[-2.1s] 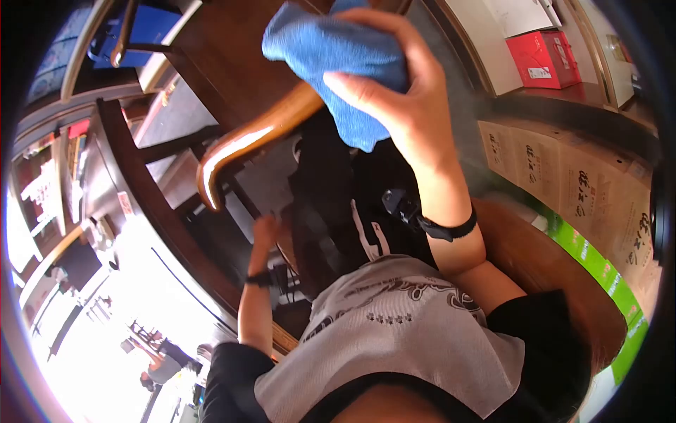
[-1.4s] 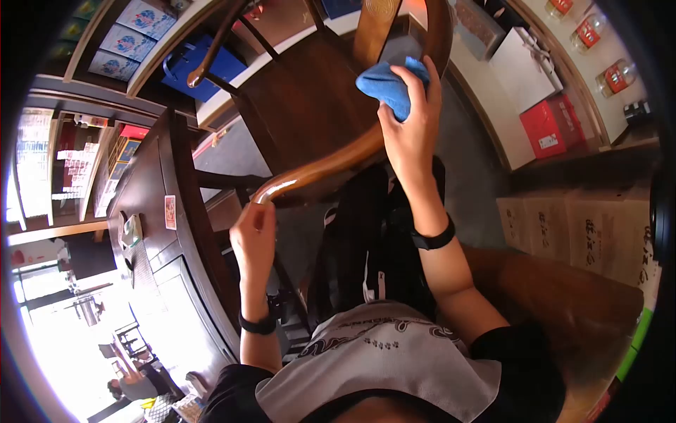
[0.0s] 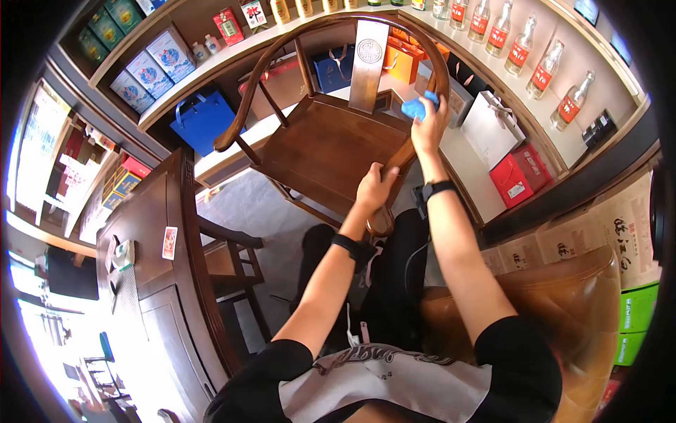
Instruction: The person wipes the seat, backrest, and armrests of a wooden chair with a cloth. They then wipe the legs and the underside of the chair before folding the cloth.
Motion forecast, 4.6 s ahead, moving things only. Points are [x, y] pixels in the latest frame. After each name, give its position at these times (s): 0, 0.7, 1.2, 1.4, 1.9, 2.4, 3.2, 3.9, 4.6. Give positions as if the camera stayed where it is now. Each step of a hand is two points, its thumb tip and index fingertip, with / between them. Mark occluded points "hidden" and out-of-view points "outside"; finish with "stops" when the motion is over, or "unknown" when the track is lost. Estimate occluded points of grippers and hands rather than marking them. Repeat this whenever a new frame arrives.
blue cloth: [418, 107] [376, 156] [383, 161] [387, 163] [405, 154] [401, 153] [315, 275] [349, 214] [314, 156]
wooden armchair: [330, 150] [333, 159] [331, 167] [331, 171] [335, 181] stops
left hand: [393, 169]/[381, 166] [245, 137]/[233, 128] [238, 154]/[225, 149] [236, 169]/[220, 165] [242, 202]/[225, 202] [248, 186]/[228, 181] [279, 166]/[284, 160] [282, 184]/[284, 181] [284, 195]/[271, 188]
right hand: [417, 117]/[421, 99] [378, 169]/[377, 147] [387, 172]/[385, 151] [394, 174]/[388, 151] [414, 165]/[403, 145] [408, 162]/[395, 145] [298, 259]/[297, 256] [349, 199]/[350, 200] [316, 165]/[317, 153]

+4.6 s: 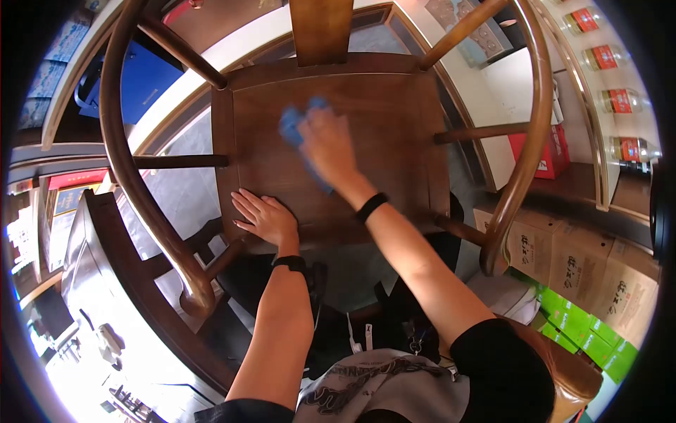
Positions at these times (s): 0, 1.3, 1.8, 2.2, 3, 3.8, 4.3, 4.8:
blue cloth: [303, 129] [367, 130] [350, 174] [311, 209] [388, 203] [413, 190] [433, 169] [411, 114]
right hand: [309, 145]/[309, 124] [360, 144]/[365, 123] [350, 192]/[353, 172] [319, 230]/[313, 210] [377, 225]/[385, 205] [397, 196]/[421, 179] [417, 172]/[438, 158] [397, 118]/[423, 105]

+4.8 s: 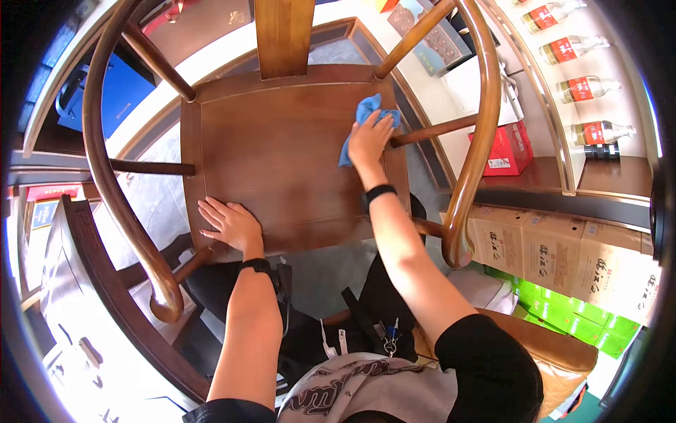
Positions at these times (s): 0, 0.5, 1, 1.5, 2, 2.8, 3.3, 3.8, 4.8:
blue cloth: [368, 121] [351, 96] [338, 75] [321, 105] [235, 105] [236, 99] [208, 99] [181, 125] [206, 185]
right hand: [354, 124]/[380, 111] [343, 102]/[357, 83] [329, 74]/[339, 57] [316, 116]/[315, 95] [237, 115]/[231, 96] [232, 112]/[232, 89] [202, 112]/[198, 94] [181, 137]/[173, 121] [227, 198]/[211, 189]

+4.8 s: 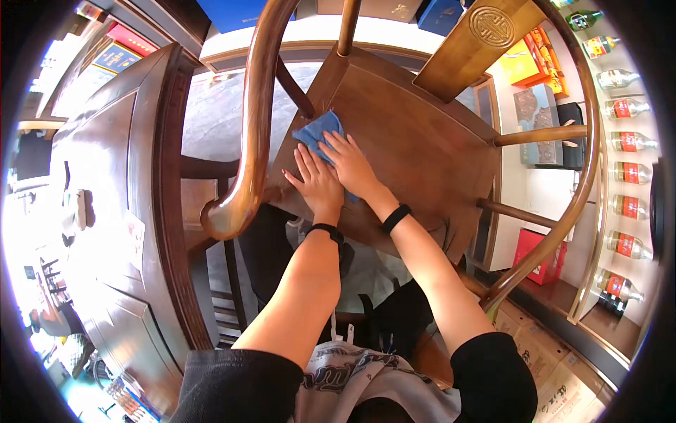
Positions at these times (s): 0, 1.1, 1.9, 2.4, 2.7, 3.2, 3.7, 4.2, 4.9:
blue cloth: [320, 135] [327, 229] [424, 316] [420, 330] [424, 334] [427, 350] [405, 338] [405, 341] [424, 348]
left hand: [327, 166]/[309, 147] [303, 241]/[311, 234] [270, 178]/[231, 153] [259, 212]/[223, 199] [256, 221]/[219, 209] [408, 334]/[410, 314] [408, 341]/[418, 329] [398, 338]/[404, 332] [397, 328]/[406, 311]
right hand: [331, 159]/[323, 141] [338, 257]/[323, 244] [452, 313]/[438, 301] [449, 320]/[435, 316] [452, 320]/[436, 316] [446, 348]/[438, 334] [431, 355]/[451, 337] [446, 340]/[433, 334] [460, 361]/[451, 348]

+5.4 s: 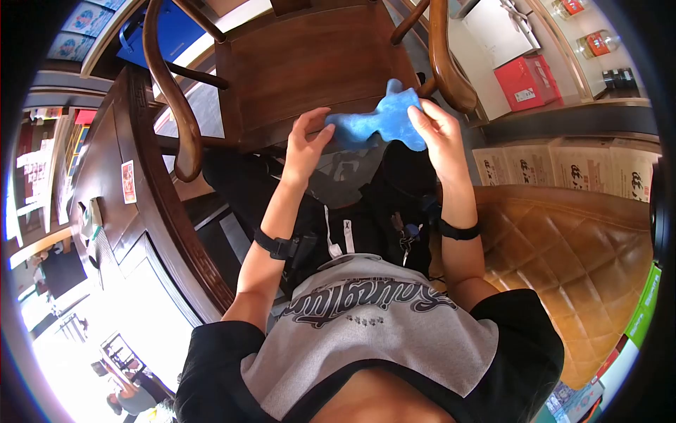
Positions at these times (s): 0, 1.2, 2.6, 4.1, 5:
blue cloth: [380, 123] [335, 122] [354, 92] [243, 113] [362, 88]
left hand: [336, 126]/[329, 107] [315, 124]/[333, 107] [375, 105]/[369, 82] [259, 99]/[233, 100] [381, 104]/[371, 75]
right hand: [409, 110]/[399, 108] [349, 170]/[349, 163] [362, 163]/[359, 156] [344, 168]/[341, 159] [359, 158]/[357, 151]

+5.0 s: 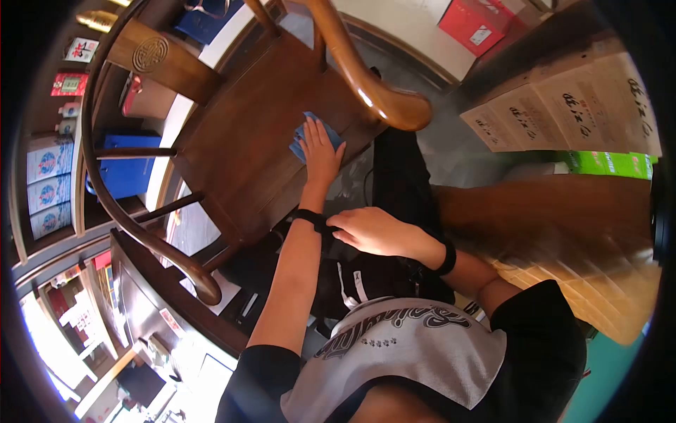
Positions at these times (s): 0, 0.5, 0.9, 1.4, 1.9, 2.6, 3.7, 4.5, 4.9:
blue cloth: [315, 140] [302, 123] [411, 105] [407, 103] [391, 96] [353, 39] outside outside [86, 91]
left hand: [341, 144]/[316, 122] [322, 132]/[299, 112] [429, 138]/[441, 104] [422, 140]/[442, 118] [406, 131]/[415, 103] [369, 58]/[369, 37] outside outside [93, 84]/[80, 89]
right hand: [337, 236]/[333, 227] [356, 253]/[343, 245] [371, 259]/[355, 250] [374, 222]/[358, 216] [391, 199]/[375, 195] [398, 196]/[382, 189] [386, 179]/[373, 174] [368, 164]/[361, 166] [352, 165]/[344, 168]

